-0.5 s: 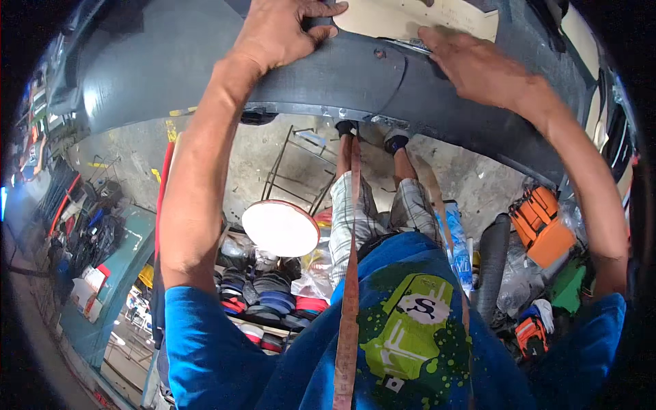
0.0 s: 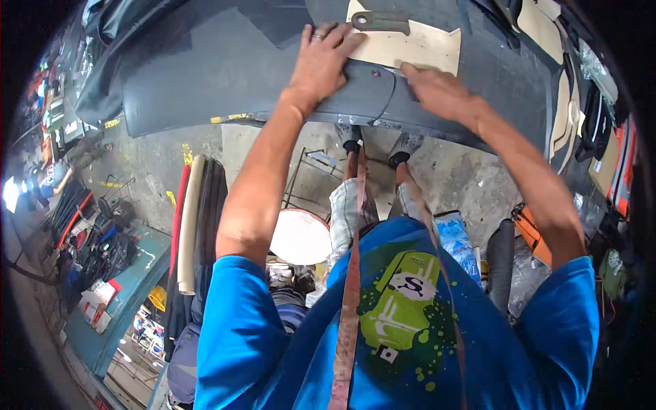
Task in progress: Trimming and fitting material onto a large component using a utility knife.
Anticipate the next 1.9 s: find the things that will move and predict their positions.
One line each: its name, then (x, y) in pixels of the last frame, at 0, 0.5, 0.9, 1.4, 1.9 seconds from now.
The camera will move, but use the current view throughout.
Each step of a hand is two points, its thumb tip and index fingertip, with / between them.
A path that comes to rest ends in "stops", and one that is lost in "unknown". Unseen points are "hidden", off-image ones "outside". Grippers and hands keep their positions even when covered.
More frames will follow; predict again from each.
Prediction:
silver utility knife: (397, 72) (467, 177) (493, 135) (455, 86) (533, 82)
thin black strip of material: (391, 97) (391, 97) (454, 123) hidden hidden
left hand: (342, 60)/(358, 39) (290, 87)/(271, 70) (440, 184)/(455, 173) (412, 75)/(431, 59) (416, 74)/(434, 56)
right hand: (415, 87)/(408, 75) (462, 194)/(467, 190) (481, 144)/(479, 148) (455, 101)/(471, 95) (525, 89)/(532, 92)

